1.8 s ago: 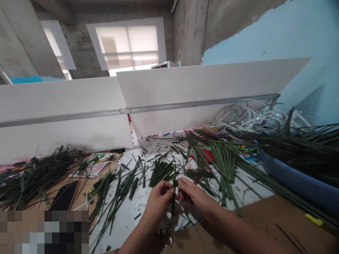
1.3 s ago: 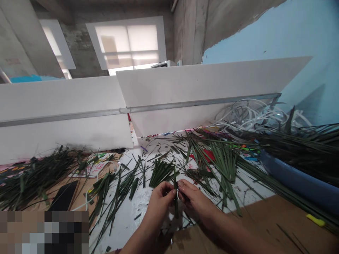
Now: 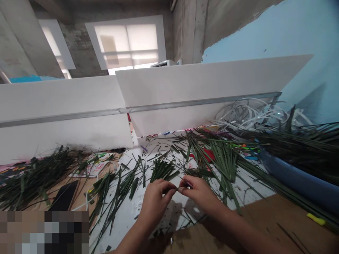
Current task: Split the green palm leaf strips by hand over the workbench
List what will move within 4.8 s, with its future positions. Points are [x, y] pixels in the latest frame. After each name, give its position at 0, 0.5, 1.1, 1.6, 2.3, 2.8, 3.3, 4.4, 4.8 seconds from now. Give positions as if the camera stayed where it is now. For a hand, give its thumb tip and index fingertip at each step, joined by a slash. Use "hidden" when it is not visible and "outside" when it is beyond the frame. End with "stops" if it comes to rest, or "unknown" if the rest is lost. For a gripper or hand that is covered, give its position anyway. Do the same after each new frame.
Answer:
green palm leaf strip: [176, 189] [171, 181] [177, 185] [176, 188] [177, 190] [123, 176] hidden hidden hidden
left hand: [174, 189]/[176, 189] [172, 183]/[171, 185] [176, 188]/[174, 189] [175, 192]/[174, 192] [177, 196]/[177, 196] [124, 177]/[127, 174] [88, 209]/[96, 197] [159, 185]/[161, 182] [158, 175]/[158, 177]
right hand: [179, 189]/[182, 191] [179, 178]/[177, 186] [177, 181]/[181, 190] [178, 184]/[179, 193] [177, 184]/[179, 194] [183, 176]/[181, 181] [183, 178]/[182, 183] [185, 171]/[185, 176] [185, 171]/[183, 177]

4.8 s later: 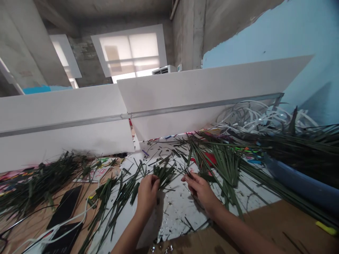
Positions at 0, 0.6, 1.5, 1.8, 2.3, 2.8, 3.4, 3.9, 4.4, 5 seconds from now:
green palm leaf strip: hidden [174, 188] [178, 187] [181, 190] [176, 195] [175, 198] [182, 198] [175, 189] [178, 189] [179, 189]
trimmed fan-shaped palm leaf: [163, 175] [170, 180] [161, 185] stops
small thread snips: [189, 174] [182, 183] [187, 179] [187, 182] [182, 185] [181, 187] [189, 183] [183, 179] hidden hidden
left hand: [158, 180]/[159, 182] [174, 185]/[170, 186] [182, 194]/[176, 196] [182, 193]/[177, 193] [174, 183]/[178, 181] [173, 183]/[172, 186] [180, 193]/[178, 198] [176, 187]/[174, 192] [178, 190]/[176, 194] [179, 191]/[177, 196]
right hand: [185, 176]/[184, 182] [177, 186]/[177, 190] [180, 185]/[182, 187] [180, 188]/[185, 190] [176, 195]/[178, 198] [174, 198]/[175, 198] [177, 190]/[183, 190] [181, 178]/[180, 186] [179, 182]/[184, 194] [179, 182]/[184, 193]

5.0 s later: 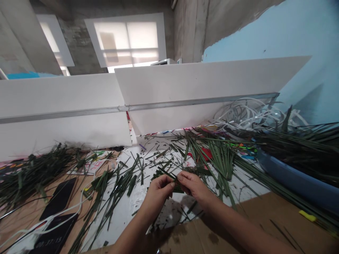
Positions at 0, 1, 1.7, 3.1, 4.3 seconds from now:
green palm leaf strip: [176, 181] [172, 179] [168, 186] [174, 189] [131, 163]
trimmed fan-shaped palm leaf: [164, 174] [164, 174] [164, 174] [164, 174] [166, 185]
small thread snips: hidden [185, 179] [180, 172] hidden [185, 174]
left hand: [176, 183]/[174, 187] [167, 180]/[169, 181] [172, 178]/[172, 180] [174, 180]/[174, 183] [129, 164]/[133, 163]
right hand: [177, 174]/[181, 184] [177, 184]/[181, 185] [181, 169]/[179, 177] [175, 177]/[178, 185] [178, 178]/[182, 184]

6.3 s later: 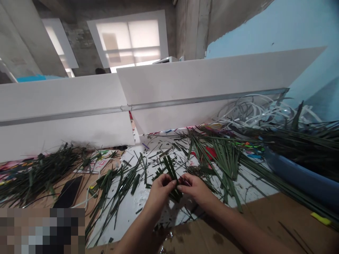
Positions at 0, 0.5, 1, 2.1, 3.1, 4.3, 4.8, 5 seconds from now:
green palm leaf strip: [173, 171] [177, 171] [191, 160] [171, 175] [181, 186] stops
trimmed fan-shaped palm leaf: [171, 185] [172, 183] [165, 181] [156, 177] stops
small thread snips: [184, 181] [186, 178] [195, 168] [185, 176] [191, 169] hidden hidden hidden
left hand: [178, 181]/[174, 183] [178, 178]/[175, 179] [171, 174]/[167, 178] [162, 172]/[162, 157] [184, 184]/[181, 186] [181, 181]/[180, 185] stops
right hand: [177, 187]/[181, 186] [178, 181]/[181, 182] [186, 170]/[188, 173] [178, 180]/[180, 183] [183, 174]/[185, 175] [180, 174]/[183, 184] stops

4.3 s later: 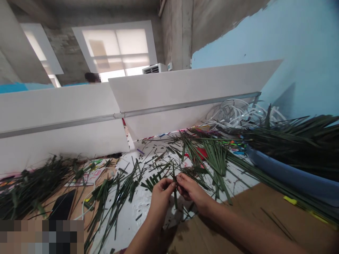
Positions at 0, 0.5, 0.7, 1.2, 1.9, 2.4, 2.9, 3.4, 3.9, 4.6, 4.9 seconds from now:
green palm leaf strip: [175, 188] [175, 189] [175, 189] [174, 187] [174, 190] [170, 179] [175, 182] [174, 178] [176, 182] [114, 182] hidden
trimmed fan-shaped palm leaf: [154, 182] [154, 182] [154, 182] [154, 182] [154, 182] [154, 182] [154, 182] [154, 182] [154, 182] [154, 182] [161, 193]
left hand: [177, 183]/[176, 187] [178, 184]/[177, 187] [178, 184]/[177, 187] [177, 183]/[176, 186] [175, 182]/[173, 184] [164, 177]/[160, 177] [173, 183]/[175, 186] [172, 180]/[173, 184] [172, 184]/[174, 186] [113, 185]/[113, 181] [152, 188]/[160, 183]
right hand: [176, 176]/[179, 185] [176, 178]/[180, 185] [176, 178]/[179, 185] [176, 176]/[179, 182] [178, 173]/[179, 180] [176, 179]/[179, 182] [177, 175]/[180, 179] [177, 174]/[177, 181] [176, 176]/[178, 184] [179, 175]/[178, 181] [174, 184]/[177, 183]

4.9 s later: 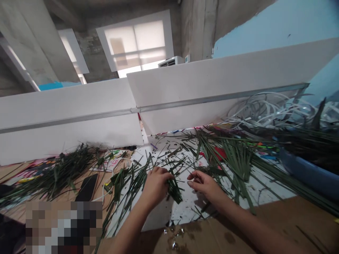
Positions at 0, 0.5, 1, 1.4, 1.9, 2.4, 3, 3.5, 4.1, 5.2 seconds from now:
green palm leaf strip: hidden hidden [181, 182] [188, 178] [194, 174] [183, 174] [186, 179] [190, 188] [185, 185] [180, 180]
trimmed fan-shaped palm leaf: [173, 187] [177, 192] [173, 179] [181, 181] [178, 180] [180, 186] stops
small thread snips: [195, 178] [192, 185] [192, 183] [197, 179] [202, 171] [196, 175] [198, 167] [199, 172] hidden hidden
left hand: [164, 182]/[172, 178] [176, 186]/[177, 188] [177, 193]/[187, 182] [181, 194]/[188, 180] [182, 197]/[189, 191] [176, 180]/[177, 167] [181, 183]/[183, 186] [191, 191]/[190, 193] [188, 187]/[187, 189] [175, 177]/[171, 178]
right hand: [187, 180]/[190, 180] [188, 190]/[188, 191] [190, 189]/[187, 186] [190, 183]/[194, 179] [193, 177]/[196, 174] [191, 182]/[190, 179] [192, 171]/[189, 175] [191, 176]/[194, 179] [188, 178]/[190, 186] [185, 183]/[189, 184]

